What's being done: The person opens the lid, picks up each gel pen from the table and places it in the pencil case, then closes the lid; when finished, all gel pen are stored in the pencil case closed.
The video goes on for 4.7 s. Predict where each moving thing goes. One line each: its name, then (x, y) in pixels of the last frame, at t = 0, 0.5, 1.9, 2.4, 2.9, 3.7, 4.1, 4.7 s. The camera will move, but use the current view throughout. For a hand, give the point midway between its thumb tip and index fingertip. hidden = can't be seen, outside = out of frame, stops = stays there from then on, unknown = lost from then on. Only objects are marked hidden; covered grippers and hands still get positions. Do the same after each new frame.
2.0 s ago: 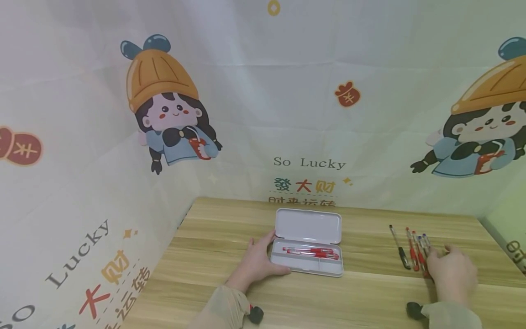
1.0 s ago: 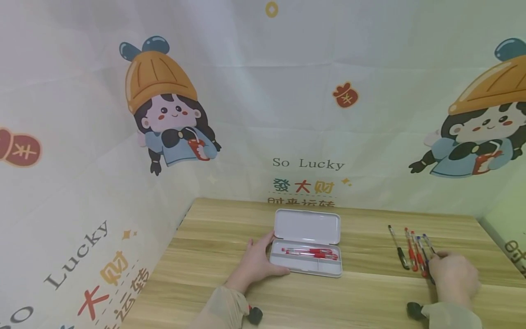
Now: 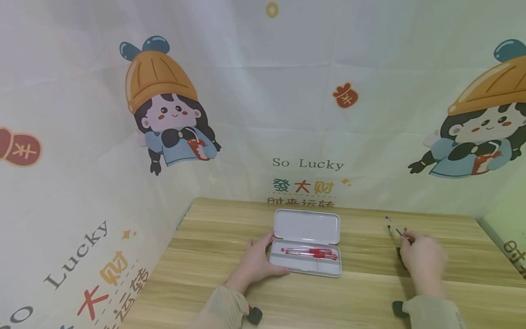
blue gel pen: (404, 235) (382, 232) (317, 245) (312, 250) (311, 253) stops
right hand: (387, 230) (366, 227) (309, 241) (304, 246) (302, 248) (305, 241) (316, 231) (342, 220)

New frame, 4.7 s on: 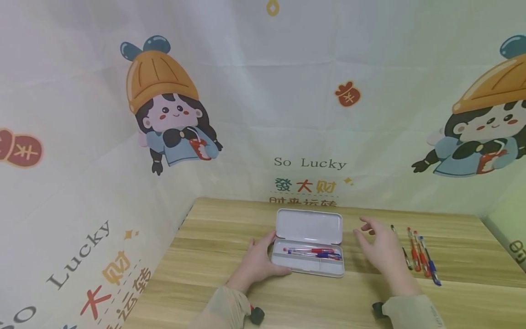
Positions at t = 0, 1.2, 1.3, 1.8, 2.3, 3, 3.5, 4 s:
blue gel pen: (430, 260) (430, 260) (430, 260) (430, 260) (428, 254) (426, 254) (426, 253) (426, 247)
right hand: (344, 220) (396, 224) (399, 225) (409, 233) (412, 241) (406, 246) (406, 246) (405, 240)

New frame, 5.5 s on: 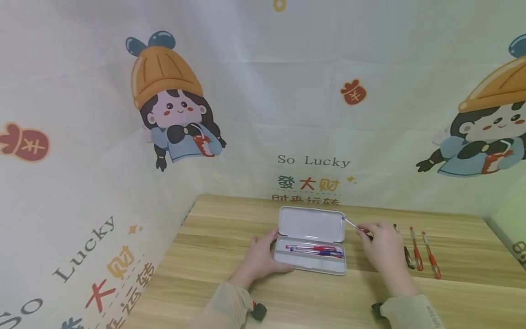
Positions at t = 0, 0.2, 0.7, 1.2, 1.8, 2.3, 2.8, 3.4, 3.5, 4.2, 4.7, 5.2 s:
blue gel pen: (364, 232) (352, 233) (325, 239) (316, 243) (312, 247) stops
right hand: (344, 225) (334, 227) (311, 235) (301, 239) (297, 239) (318, 220) (353, 215) (382, 220) (387, 222) (415, 234) (417, 243) (415, 248)

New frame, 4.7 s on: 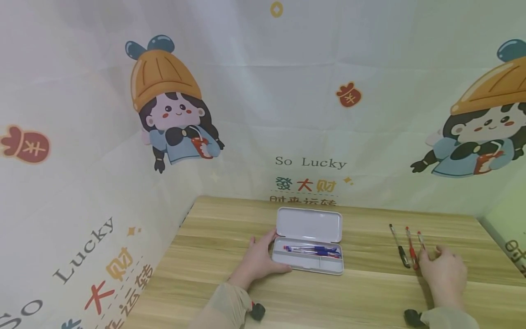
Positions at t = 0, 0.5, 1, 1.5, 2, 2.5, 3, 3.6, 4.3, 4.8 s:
red gel pen: (426, 250) (427, 254) (424, 251) (410, 237) (387, 230) (359, 224) (333, 227) (317, 236) (312, 242) (313, 243)
right hand: (413, 243) (411, 248) (408, 245) (393, 234) (371, 227) (346, 223) (325, 226) (310, 234) (305, 239) (305, 239)

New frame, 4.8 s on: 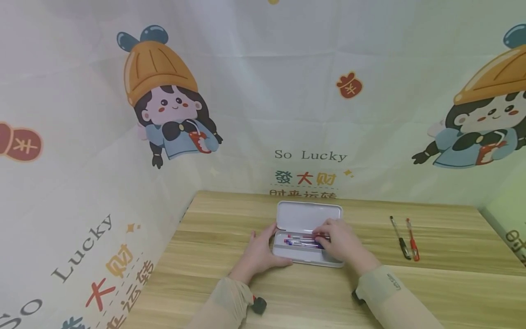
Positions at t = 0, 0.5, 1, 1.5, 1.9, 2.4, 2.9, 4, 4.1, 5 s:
red gel pen: (413, 239) (413, 239) (413, 239) (413, 239) (413, 239) (413, 239) (414, 239) (404, 230) (401, 228) (363, 219)
right hand: (305, 232) (312, 221) (341, 210) (363, 213) (380, 217) (397, 224) (402, 230) (387, 228) (384, 226) (349, 217)

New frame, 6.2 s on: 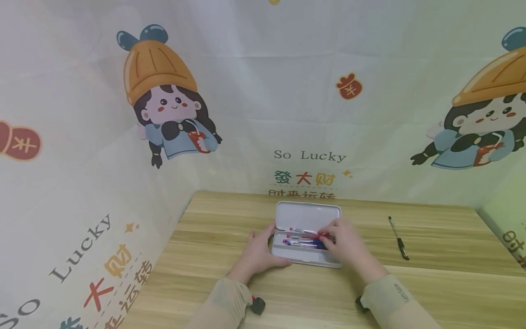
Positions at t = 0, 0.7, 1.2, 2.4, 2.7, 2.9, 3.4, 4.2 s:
right hand: (310, 231) (304, 236) (304, 236) (353, 217) (367, 220) (377, 223) (386, 228) (387, 235)

